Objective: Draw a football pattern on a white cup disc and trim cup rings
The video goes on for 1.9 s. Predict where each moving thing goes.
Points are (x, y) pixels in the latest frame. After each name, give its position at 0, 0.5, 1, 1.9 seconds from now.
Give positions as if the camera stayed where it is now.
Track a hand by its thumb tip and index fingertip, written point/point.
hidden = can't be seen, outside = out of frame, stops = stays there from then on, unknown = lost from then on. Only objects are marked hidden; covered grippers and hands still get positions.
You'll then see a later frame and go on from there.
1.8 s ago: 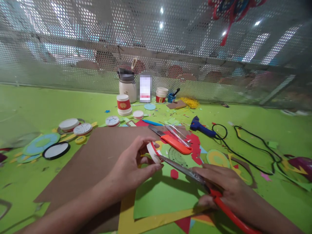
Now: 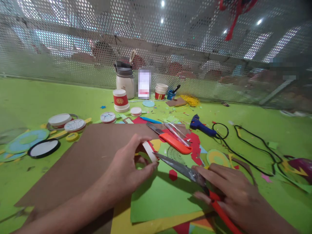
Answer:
white paper cup base with red trim: (151, 152) (152, 150) (152, 146) (152, 146)
large red-handled scissors: (201, 181) (205, 160) (203, 169) (201, 171)
left hand: (155, 161)/(152, 144) (159, 162)/(153, 139) (149, 137)/(150, 131) (153, 151)/(145, 144)
right hand: (199, 192)/(195, 173) (217, 168)/(203, 154) (202, 174)/(193, 164) (197, 176)/(190, 164)

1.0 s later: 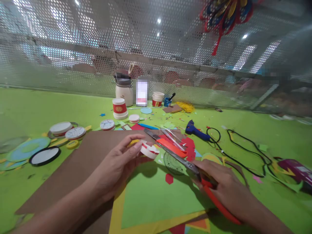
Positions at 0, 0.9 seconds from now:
left hand: (146, 142)/(147, 137) (149, 154)/(142, 149)

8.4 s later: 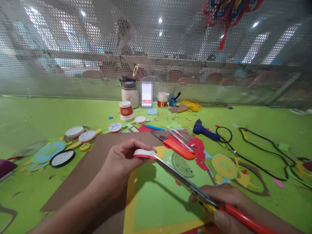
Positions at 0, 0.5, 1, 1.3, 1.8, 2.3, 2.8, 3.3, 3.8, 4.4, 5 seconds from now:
white paper cup base with red trim: (145, 154) (147, 157) (148, 159) (146, 162) (161, 195) (161, 194) (168, 172) (150, 150) (149, 150) (149, 149) (151, 153)
large red-handled scissors: hidden (208, 201) (208, 173) (204, 174) (173, 180) (175, 179) (185, 155) (204, 176) (201, 175) (200, 176) (202, 178)
left hand: (154, 157)/(149, 151) (153, 162)/(150, 155) (152, 158)/(152, 147) (155, 160)/(154, 149) (172, 188)/(171, 185) (174, 179)/(173, 193) (167, 168)/(174, 163) (149, 141)/(156, 140) (143, 141)/(151, 138) (142, 140)/(150, 135) (148, 142)/(156, 140)

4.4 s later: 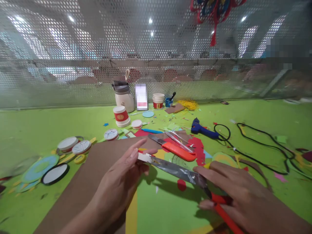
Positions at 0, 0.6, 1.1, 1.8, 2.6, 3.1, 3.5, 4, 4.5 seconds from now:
white paper cup base with red trim: (146, 157) (148, 162) (149, 161) (150, 163) stops
large red-handled scissors: (201, 182) (203, 184) (202, 183) (203, 185) (203, 186) (204, 186) (204, 186) (205, 187) (206, 188)
left hand: (137, 149)/(146, 141) (143, 150)/(153, 146) (144, 150)/(151, 144) (147, 153)/(156, 146) stops
right hand: (208, 200)/(197, 173) (208, 201)/(196, 175) (206, 202)/(196, 174) (206, 203)/(195, 175) (208, 203)/(195, 176) (208, 201)/(196, 177) (209, 203)/(196, 177) (210, 204)/(199, 180) (209, 204)/(197, 180)

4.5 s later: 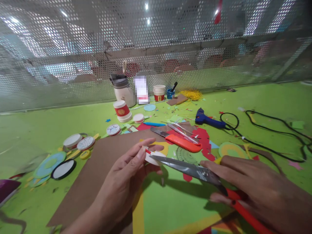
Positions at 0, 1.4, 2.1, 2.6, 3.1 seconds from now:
white paper cup base with red trim: (154, 157) (146, 149) (146, 152) (152, 155) (162, 163)
large red-handled scissors: (213, 179) (211, 172) (209, 165) (214, 175) (206, 176)
left hand: (149, 147)/(157, 141) (135, 141)/(146, 133) (147, 152)/(151, 137) (152, 164)/(153, 140) (162, 174)/(160, 145)
right hand: (216, 195)/(202, 171) (222, 176)/(203, 163) (233, 173)/(205, 156) (200, 187)/(196, 181) (197, 188)/(190, 180)

